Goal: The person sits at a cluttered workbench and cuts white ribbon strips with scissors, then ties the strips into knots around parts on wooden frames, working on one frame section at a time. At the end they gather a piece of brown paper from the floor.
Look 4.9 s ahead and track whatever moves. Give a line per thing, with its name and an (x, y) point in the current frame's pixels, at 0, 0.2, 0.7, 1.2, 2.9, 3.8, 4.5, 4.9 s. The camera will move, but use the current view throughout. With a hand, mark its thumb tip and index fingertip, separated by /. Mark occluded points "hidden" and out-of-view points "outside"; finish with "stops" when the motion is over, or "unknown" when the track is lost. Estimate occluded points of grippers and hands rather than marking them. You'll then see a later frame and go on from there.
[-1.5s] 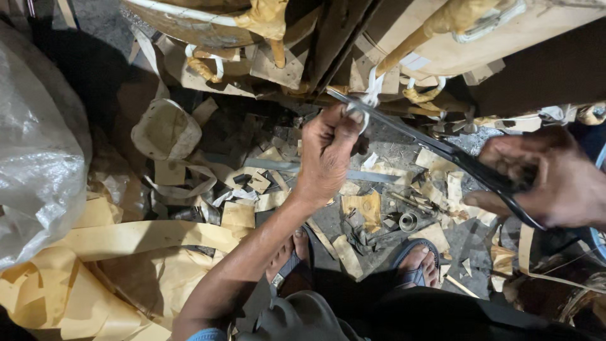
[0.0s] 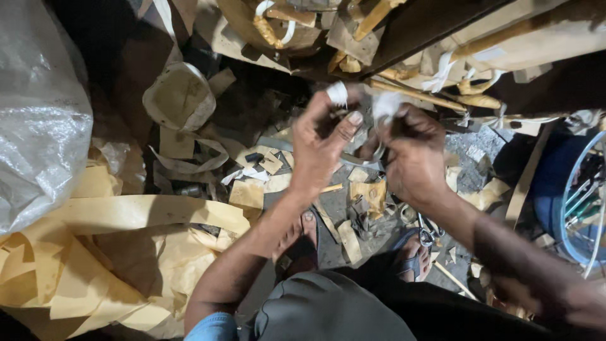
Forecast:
white ribbon strip: (383, 106) (387, 89) (359, 124) (356, 131) (349, 93) stops
left hand: (361, 120)/(358, 101) (329, 81)/(322, 83) (333, 74)/(324, 46) (333, 77)/(318, 45) (333, 101)/(333, 92) (324, 79)/(317, 71) (313, 74)/(313, 67) (327, 88)/(311, 80)
right hand: (382, 125)/(387, 121) (390, 106)/(393, 96) (395, 62)/(423, 65) (391, 70)/(419, 76) unknown

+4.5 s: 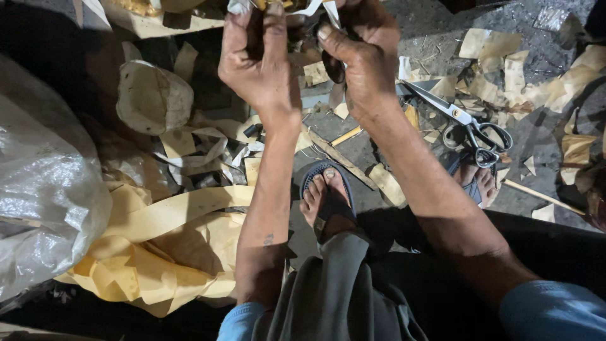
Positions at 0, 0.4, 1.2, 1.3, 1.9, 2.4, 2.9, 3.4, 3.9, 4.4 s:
white ribbon strip: (311, 9) (314, 12) (266, 22) (269, 21) (306, 33) (335, 29) (340, 27) (319, 21) (286, 37) (293, 42)
left hand: (269, 9)/(263, 2) (293, 20)/(270, 18) (266, 41)/(252, 23) (263, 37)/(255, 18) (313, 62)/(300, 51) (298, 51)/(288, 42) (284, 54)/(274, 47) (288, 59)/(281, 52) (283, 67)/(274, 55) (304, 87)/(288, 69)
right hand: (306, 7)/outside (302, 1)/outside (320, 37)/outside (308, 49)/outside (322, 17)/(322, 36) outside outside (323, 28)/(326, 34) (294, 18)/(310, 50) outside/(329, 34)

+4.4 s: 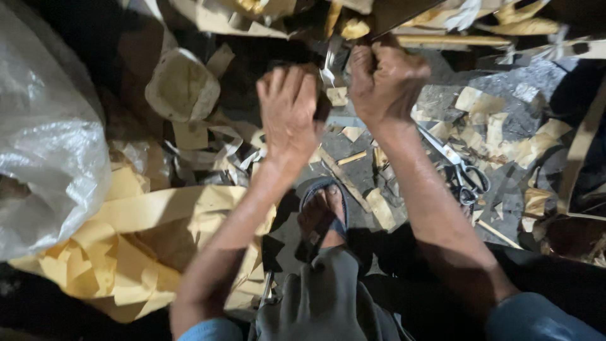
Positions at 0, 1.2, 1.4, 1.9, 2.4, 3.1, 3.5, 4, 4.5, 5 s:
white ribbon strip: (329, 64) (366, 70) (356, 48) (361, 72) (350, 65) (360, 64) (381, 46) (379, 50) (355, 53) (353, 50)
left hand: (328, 105)/(319, 86) (363, 95)/(364, 82) (378, 94)/(368, 87) (368, 91)/(357, 81) (351, 78)/(350, 68) (359, 68)/(345, 80) (345, 53)/(336, 53) (341, 60)/(334, 61) (353, 79)/(352, 86) (349, 56)/(351, 69)
right hand: (358, 31)/(363, 65) (418, 89)/(386, 70) (413, 67)/(350, 49) (384, 55)/(391, 53) (377, 58)/(364, 54) (378, 56)/(368, 60) (423, 53)/(412, 66) (409, 59)/(412, 54) (370, 66)/(357, 55) (362, 58)/(362, 51)

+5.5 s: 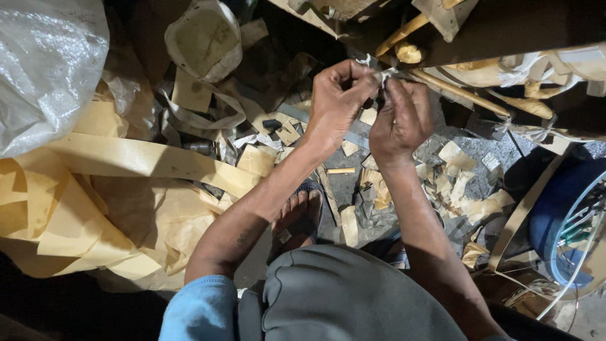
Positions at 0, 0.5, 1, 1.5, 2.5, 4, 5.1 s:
large metal scissors: (424, 196) (424, 196) (424, 196) (424, 196) (420, 208) (432, 226) (403, 117)
white ribbon strip: (377, 71) (373, 77) (378, 78) (378, 72) (366, 67) (345, 76) (365, 87)
left hand: (375, 79)/(374, 82) (368, 88)/(363, 83) (377, 82)/(363, 85) (346, 60)/(343, 70) (366, 81)/(360, 83) (334, 89)/(337, 104) (357, 93)/(355, 109)
right hand: (386, 73)/(386, 61) (377, 93)/(382, 76) (402, 88)/(402, 87) (432, 88)/(429, 98) (421, 235)/(427, 205) (442, 251)/(423, 222) (430, 167)/(408, 145)

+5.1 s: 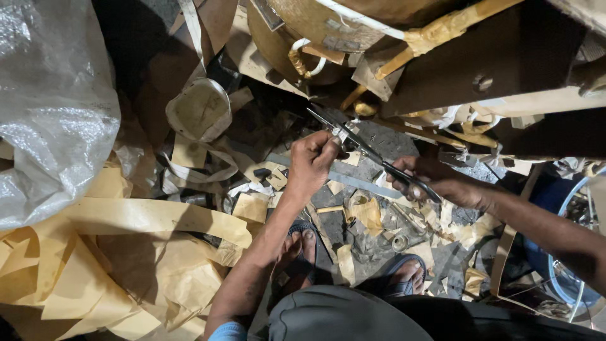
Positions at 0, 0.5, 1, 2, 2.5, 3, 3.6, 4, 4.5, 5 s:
large metal scissors: (375, 156) (381, 152) (385, 153) (384, 157) (390, 167) (386, 156) (385, 153) (396, 160) (389, 169) (429, 182)
white ribbon strip: (341, 134) (339, 131) (341, 132) (340, 130) (338, 129) (337, 130) (340, 126) (341, 122) (344, 126) (351, 119)
left hand: (335, 139)/(335, 153) (333, 136)/(336, 152) (332, 140)/(337, 154) (331, 136)/(341, 148) (329, 134)/(336, 148) (331, 135)/(330, 151) (335, 129)/(333, 140) (335, 127)/(334, 141) (333, 133)/(334, 144) (337, 124)/(316, 103)
right hand: (410, 198)/(389, 179) (397, 195)/(396, 173) (402, 196)/(399, 156) (399, 199)/(398, 184) (407, 214)/(410, 197) (404, 189)/(406, 178) (414, 187)/(418, 169) (417, 196)/(431, 190) (417, 206)/(413, 193) (463, 233)/(464, 199)

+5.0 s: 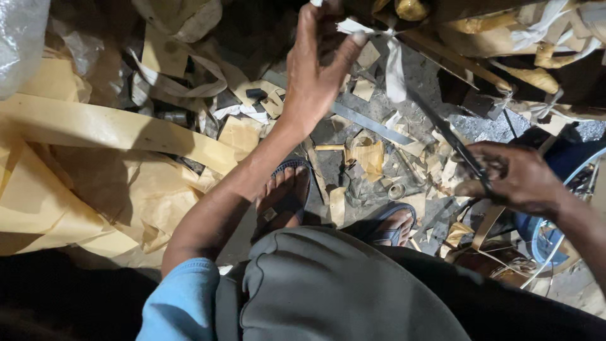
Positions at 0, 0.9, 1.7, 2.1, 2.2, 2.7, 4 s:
large metal scissors: (445, 131) (459, 118) (418, 139) (430, 133) (429, 129) (416, 134) (394, 147)
white ribbon strip: (377, 36) (379, 45) (382, 30) (374, 27) (370, 25) (378, 41) (389, 37)
left hand: (357, 40)/(335, 5) (375, 60)/(377, 67) (327, 86)/(342, 45) (366, 27)/(347, 1) (361, 33)/(350, 4) (356, 47)/(357, 44) (311, 66)/(321, 43)
right hand: (464, 189)/(473, 154) (476, 158)/(463, 150) (444, 184)/(447, 162) (450, 194)/(446, 173) (446, 192)/(443, 171) (430, 194)/(428, 173) (411, 191)/(407, 181)

